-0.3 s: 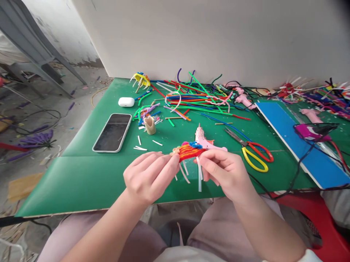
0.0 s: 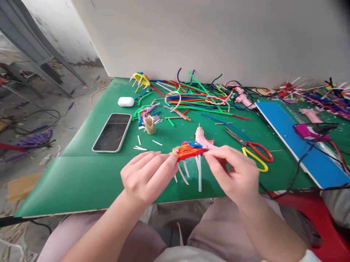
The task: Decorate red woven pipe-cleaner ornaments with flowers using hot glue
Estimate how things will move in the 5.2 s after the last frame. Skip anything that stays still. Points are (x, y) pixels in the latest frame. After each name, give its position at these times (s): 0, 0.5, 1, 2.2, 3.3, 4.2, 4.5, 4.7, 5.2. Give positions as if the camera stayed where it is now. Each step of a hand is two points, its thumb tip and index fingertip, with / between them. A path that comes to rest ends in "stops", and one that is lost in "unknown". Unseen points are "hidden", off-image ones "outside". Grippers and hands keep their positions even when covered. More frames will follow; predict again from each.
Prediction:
red woven pipe-cleaner ornament: (189, 151) (190, 156) (190, 156) (190, 157) (205, 154) (207, 150) stops
left hand: (174, 161)/(177, 160) (178, 165)/(181, 162) (178, 165)/(181, 164) (176, 163)/(179, 160) (120, 140)/(111, 135) (125, 131)/(114, 123) (124, 132)/(113, 124) (124, 132)/(113, 124) (123, 131)/(110, 122)
right hand: (207, 158)/(204, 159) (205, 159)/(199, 161) (206, 159)/(200, 161) (206, 159)/(203, 159) (223, 152)/(225, 151) (226, 146)/(227, 145) (224, 146)/(225, 146) stops

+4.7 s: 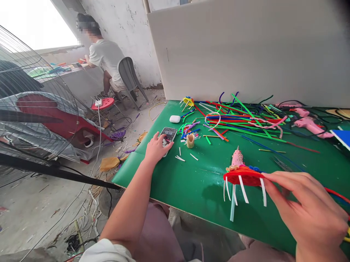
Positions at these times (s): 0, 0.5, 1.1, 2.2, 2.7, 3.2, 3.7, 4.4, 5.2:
red woven pipe-cleaner ornament: (244, 177) (243, 177) (242, 177) (241, 177) (241, 177) (239, 176) (233, 177) (226, 178) (223, 177)
left hand: (173, 143)/(166, 136) (172, 142)/(165, 134) (173, 144)/(166, 136) (173, 143)/(165, 135) (173, 143)/(165, 135) (172, 142)/(165, 134) (164, 138)/(160, 131) (183, 149)/(181, 151) (169, 143)/(169, 138)
right hand: (265, 178)/(266, 180) (265, 178)/(265, 179) (263, 178)/(264, 180) (262, 178)/(264, 179) (262, 180)/(263, 179) (261, 179)/(259, 178) (252, 179)/(250, 178) (246, 180)/(243, 179) (239, 179)/(238, 178)

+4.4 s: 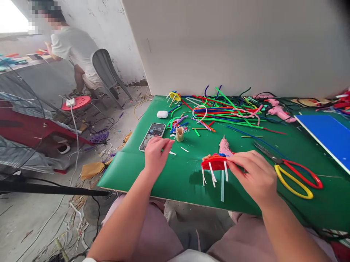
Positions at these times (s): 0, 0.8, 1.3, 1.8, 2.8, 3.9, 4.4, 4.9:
left hand: (172, 141)/(171, 143) (158, 137)/(157, 133) (179, 151)/(180, 148) (173, 146)/(174, 144) (162, 137)/(155, 132) (164, 159)/(171, 150) unknown
right hand: (231, 161)/(229, 161) (226, 162)/(225, 161) (224, 162)/(222, 161) (222, 162)/(220, 161) (223, 163)/(222, 161) (225, 162)/(223, 161) (230, 165)/(224, 162) (227, 164)/(225, 163)

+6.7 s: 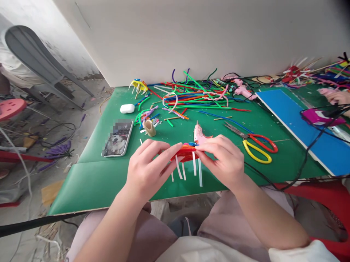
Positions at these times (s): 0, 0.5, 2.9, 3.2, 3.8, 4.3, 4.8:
red woven pipe-cleaner ornament: (186, 153) (184, 157) (166, 158) (165, 157) (161, 153) (174, 148) (180, 145)
left hand: (175, 157)/(182, 147) (176, 156)/(178, 156) (158, 153)/(155, 156) (156, 151)/(153, 156) (149, 148)/(146, 151) (163, 145)/(161, 149) (160, 154)/(161, 153)

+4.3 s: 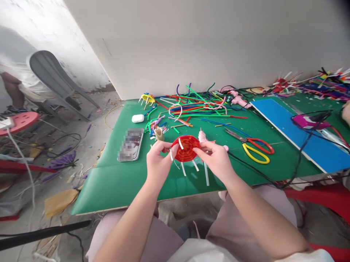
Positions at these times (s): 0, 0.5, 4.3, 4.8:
red woven pipe-cleaner ornament: (185, 148) (189, 147) (176, 169) (177, 169)
pink hot glue gun: (203, 138) (203, 138) (213, 178) (213, 178)
left hand: (177, 146)/(175, 150) (176, 153)/(175, 153) (170, 168)/(159, 175) (171, 168)/(159, 176)
right hand: (194, 149)/(194, 149) (198, 144)/(197, 143) (208, 170)/(207, 172) (207, 170)/(207, 171)

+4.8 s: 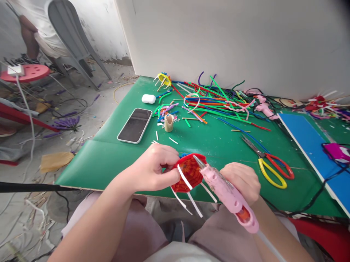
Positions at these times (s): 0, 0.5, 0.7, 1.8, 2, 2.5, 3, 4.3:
red woven pipe-cleaner ornament: (188, 173) (189, 173) (189, 173) (189, 174) (189, 174) (188, 173) (188, 168) (187, 165)
pink hot glue gun: (228, 195) (228, 196) (229, 196) (228, 195) (228, 195) (227, 195) (225, 189) (226, 186)
right hand: (221, 181)/(218, 182) (223, 181)/(222, 185) (223, 181)/(223, 187) (221, 181)/(221, 186) (220, 181)/(220, 185) (220, 181)/(219, 185) (219, 176)/(218, 177) (213, 180)/(216, 179)

